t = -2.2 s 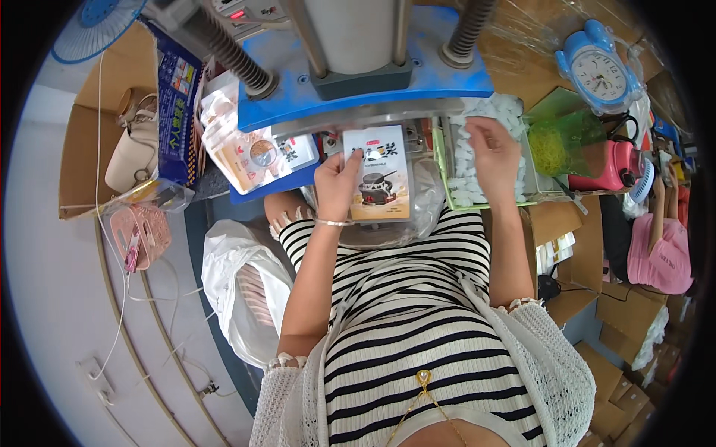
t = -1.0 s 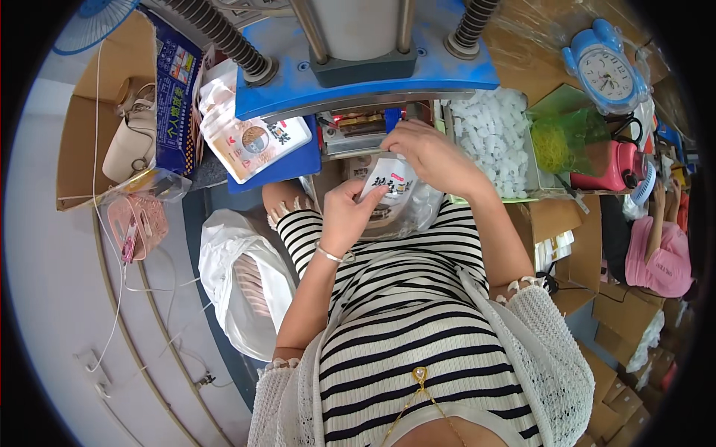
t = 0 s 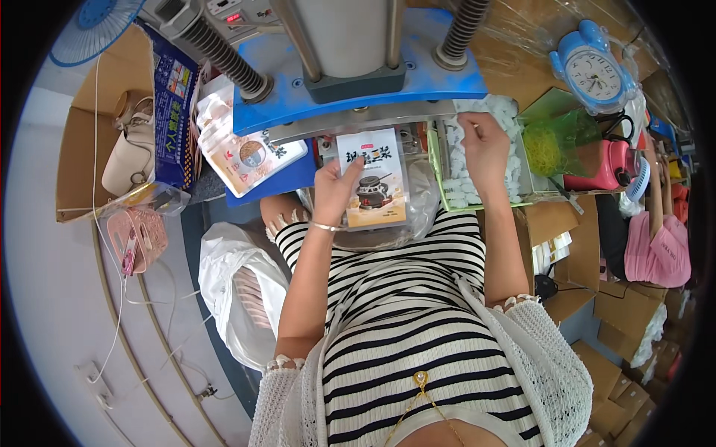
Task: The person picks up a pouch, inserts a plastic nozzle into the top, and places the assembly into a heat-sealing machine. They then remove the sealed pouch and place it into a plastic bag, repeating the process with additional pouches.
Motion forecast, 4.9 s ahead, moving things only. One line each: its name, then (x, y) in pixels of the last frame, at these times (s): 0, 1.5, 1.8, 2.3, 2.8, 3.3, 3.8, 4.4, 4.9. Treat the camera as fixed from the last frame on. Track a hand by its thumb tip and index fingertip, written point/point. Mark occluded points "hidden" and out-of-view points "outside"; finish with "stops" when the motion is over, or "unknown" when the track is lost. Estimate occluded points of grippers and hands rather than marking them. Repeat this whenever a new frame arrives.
printed pouch: (257, 155) (378, 177) (375, 170) (375, 170) hidden hidden hidden hidden hidden
printed pouch: hidden (259, 154) (274, 159) (353, 186) (380, 171) (372, 173) (372, 173) hidden hidden
printed pouch: hidden hidden hidden (260, 146) (260, 146) (282, 162) (323, 183) (387, 197) (376, 178)
white plastic nozzle: hidden hidden hidden (390, 152) (373, 122) (371, 126) (368, 130) hidden hidden
white plastic nozzle: hidden hidden hidden hidden hidden hidden (442, 135) (412, 148) (371, 127)
left hand: (360, 160)/(359, 166) (362, 157)/(361, 160) (313, 162)/(297, 154) (352, 191)/(345, 192) (364, 154)/(368, 164) (321, 175)/(309, 160) (324, 192)/(319, 190) (385, 188)/(383, 192) (365, 159)/(367, 167)
right hand: (458, 127)/(460, 116) (462, 125)/(461, 120) (458, 127)/(455, 118) (405, 149)/(397, 139) (444, 126)/(441, 119) (452, 126)/(450, 114) (446, 141)/(441, 128) (417, 147)/(407, 144) (437, 138)/(432, 127)

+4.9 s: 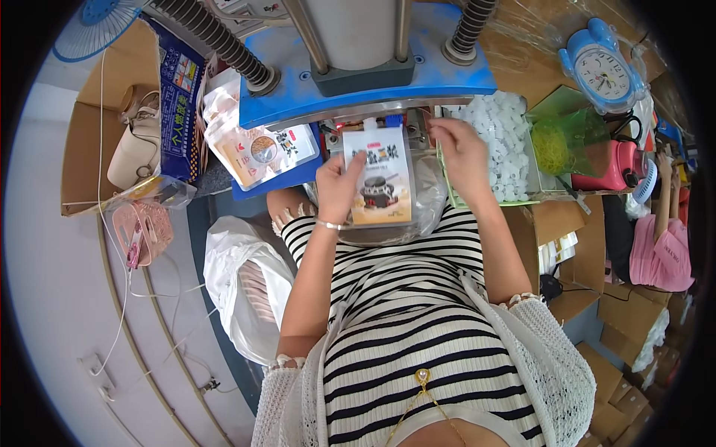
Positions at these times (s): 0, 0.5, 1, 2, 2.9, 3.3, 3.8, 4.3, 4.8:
printed pouch: (267, 150) (282, 159) (353, 181) (375, 177) hidden hidden hidden hidden hidden
printed pouch: hidden hidden (261, 144) (240, 152) (384, 199) (375, 171) (379, 155) (379, 155) hidden
printed pouch: hidden hidden hidden hidden (276, 153) (276, 153) (295, 173) (391, 196) (382, 170)
white plastic nozzle: hidden hidden hidden hidden (396, 163) (367, 125) (373, 129) (379, 133) hidden
left hand: (365, 158)/(367, 165) (322, 169)/(305, 158) (344, 192)/(337, 193) (327, 154)/(299, 148) (383, 192)/(375, 193) (365, 156)/(367, 165) (313, 175)/(299, 170) (387, 187)/(383, 191) (366, 147)/(365, 157)
right hand: (436, 134)/(431, 123) (465, 139)/(461, 131) (442, 141)/(438, 133) (457, 143)/(453, 133) (396, 151)/(393, 143) (449, 124)/(446, 116) (470, 114)/(464, 106) (411, 144)/(396, 144) (469, 121)/(464, 113)

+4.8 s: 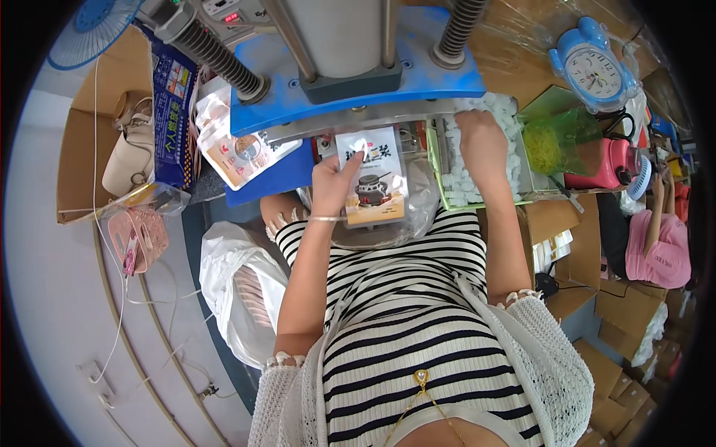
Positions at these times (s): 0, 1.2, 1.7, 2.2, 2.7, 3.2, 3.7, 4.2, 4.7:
printed pouch: (371, 177) (344, 200) hidden hidden hidden hidden hidden hidden hidden
printed pouch: (252, 149) (271, 185) (373, 207) (376, 203) (369, 175) (369, 175) hidden hidden hidden
printed pouch: hidden hidden (270, 168) (270, 168) (277, 163) (343, 196) (379, 207) (363, 179) (363, 179)
printed pouch: hidden hidden hidden hidden hidden (265, 162) (265, 162) (265, 162) (309, 196)
white plastic nozzle: hidden (398, 172) (375, 160) (377, 149) hidden hidden hidden hidden hidden
white plastic nozzle: hidden hidden hidden hidden hidden (447, 129) (382, 168) hidden hidden
left hand: (356, 154)/(355, 164) (278, 198)/(278, 189) (366, 194)/(361, 195) (367, 182)/(369, 188) (301, 162)/(293, 161) (335, 203)/(326, 204) (378, 201)/(376, 202) (317, 160)/(301, 156) (312, 201)/(303, 197)
right hand: (459, 126)/(454, 118) (401, 161)/(391, 153) (376, 156)/(368, 145) (397, 150)/(393, 141) (454, 138)/(457, 135) (446, 134)/(452, 129) (380, 161)/(376, 156) (451, 130)/(448, 123) (432, 148)/(427, 139)

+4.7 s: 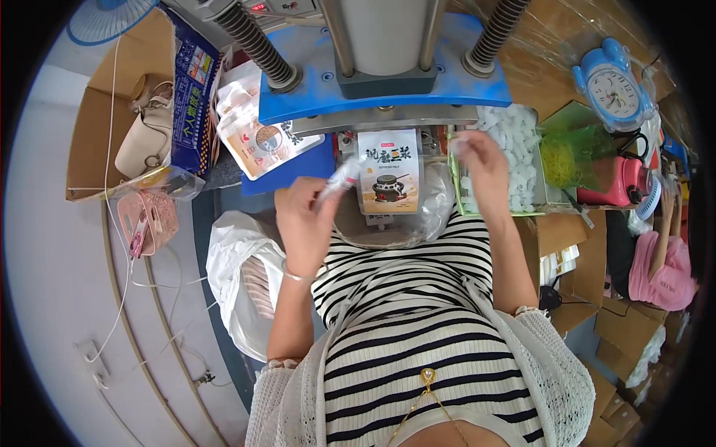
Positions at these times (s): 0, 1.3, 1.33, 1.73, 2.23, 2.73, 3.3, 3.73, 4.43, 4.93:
printed pouch: (339, 181) (389, 174) (389, 174) (389, 174) hidden hidden hidden hidden hidden hidden
printed pouch: (270, 140) (299, 165) (295, 167) (314, 190) (405, 202) (393, 166) (393, 166) hidden hidden hidden
printed pouch: hidden hidden hidden (290, 154) (290, 154) (296, 150) (386, 182) (390, 177) (389, 156) hidden
printed pouch: hidden hidden hidden hidden hidden hidden (292, 147) (292, 147) (368, 199) (386, 197)
printed pouch: hidden hidden hidden hidden hidden hidden hidden hidden (294, 148) (312, 181)
white plastic nozzle: hidden (471, 135) (469, 136) (449, 145) (410, 152) hidden hidden hidden hidden hidden
white plastic nozzle: hidden hidden hidden hidden hidden hidden (415, 148) (386, 128) hidden hidden
white plastic nozzle: hidden hidden hidden hidden hidden hidden hidden hidden (417, 154) (407, 173)
left hand: (341, 187)/(331, 182) (319, 180)/(313, 167) (314, 178)/(309, 164) (321, 192)/(317, 186) (400, 186)/(399, 191) (334, 139)/(317, 135) (380, 190)/(372, 191) (385, 162)/(386, 164) (347, 196)/(338, 192) (312, 198)/(319, 181)
right hand: (460, 144)/(456, 135) (468, 137)/(473, 126) (470, 136)/(474, 126) (455, 147)/(450, 135) (414, 154)/(408, 140) (477, 119)/(474, 110) (429, 147)/(420, 131) (464, 131)/(461, 120) (430, 154)/(421, 146) (414, 173)/(406, 164)

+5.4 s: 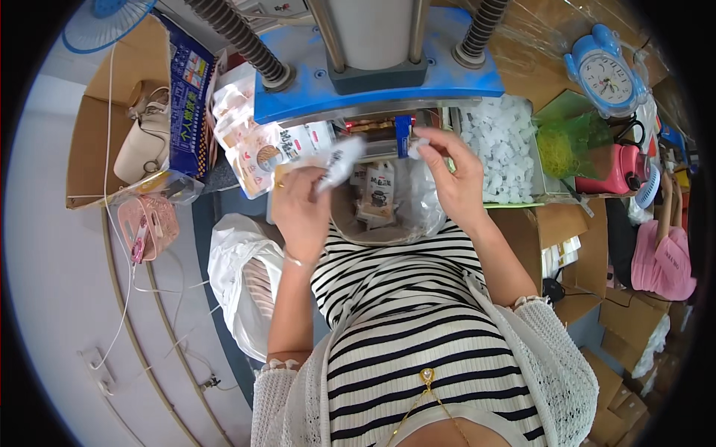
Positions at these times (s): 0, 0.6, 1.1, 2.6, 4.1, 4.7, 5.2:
printed pouch: (324, 168) (375, 194) (393, 166) hidden hidden hidden hidden
printed pouch: (273, 156) (273, 156) (276, 147) (384, 180) hidden hidden hidden
printed pouch: hidden hidden hidden (304, 180) (387, 173) hidden hidden
printed pouch: hidden hidden hidden (278, 155) (326, 178) (378, 179) (385, 172)
printed pouch: hidden hidden hidden hidden (264, 144) (264, 144) (292, 164)
white plastic nozzle: (417, 148) (370, 138) hidden hidden hidden hidden hidden
white plastic nozzle: hidden hidden hidden hidden (448, 148) (370, 130) hidden
left hand: (323, 187)/(323, 175) (369, 171)/(373, 174) (324, 155)/(305, 150) (318, 192)/(303, 189) (323, 188)/(313, 186) (369, 163)/(372, 171) (330, 179)/(308, 165)
right hand: (421, 151)/(418, 134) (411, 151)/(407, 136) (470, 129)/(470, 119) (460, 143)/(456, 138) (450, 149)/(455, 139) (446, 126)/(449, 122) (474, 119)/(473, 106)

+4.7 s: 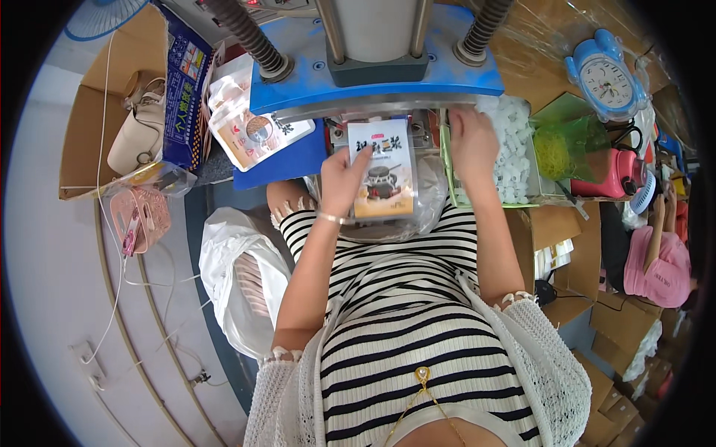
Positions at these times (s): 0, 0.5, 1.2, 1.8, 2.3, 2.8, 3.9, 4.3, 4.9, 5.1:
printed pouch: (263, 132) (293, 148) (406, 190) (388, 156) (388, 156) hidden hidden hidden hidden hidden
printed pouch: hidden hidden (280, 122) (271, 133) (364, 171) (393, 168) hidden hidden hidden hidden
printed pouch: hidden hidden hidden hidden (293, 134) (293, 134) (398, 189) (393, 184) (388, 158) (388, 158)
printed pouch: hidden hidden hidden hidden hidden hidden (292, 138) (292, 138) (305, 165) (354, 171)
white plastic nozzle: hidden hidden (415, 139) (399, 126) (386, 115) hidden hidden hidden hidden hidden
white plastic nozzle: hidden hidden hidden hidden (435, 132) (389, 117) hidden hidden hidden hidden
white plastic nozzle: hidden hidden hidden hidden hidden hidden (427, 141) (394, 130) hidden hidden
white plastic nozzle: hidden hidden hidden hidden hidden hidden hidden hidden (465, 118) (426, 131)
left hand: (372, 152)/(375, 160) (332, 165)/(310, 149) (401, 170)/(398, 177) (329, 147)/(298, 131) (357, 176)/(344, 177) (388, 152)/(388, 159) (394, 184)/(389, 189) (384, 168)/(384, 176) (320, 164)/(304, 160) (345, 177)/(333, 177)
right hand: (452, 118)/(455, 114) (480, 113)/(479, 100) (418, 138)/(414, 123) (472, 132)/(472, 122) (441, 132)/(435, 118) (449, 128)/(447, 116) (439, 134)/(433, 127) (433, 134)/(427, 123) (464, 123)/(468, 119) (427, 133)/(429, 124)

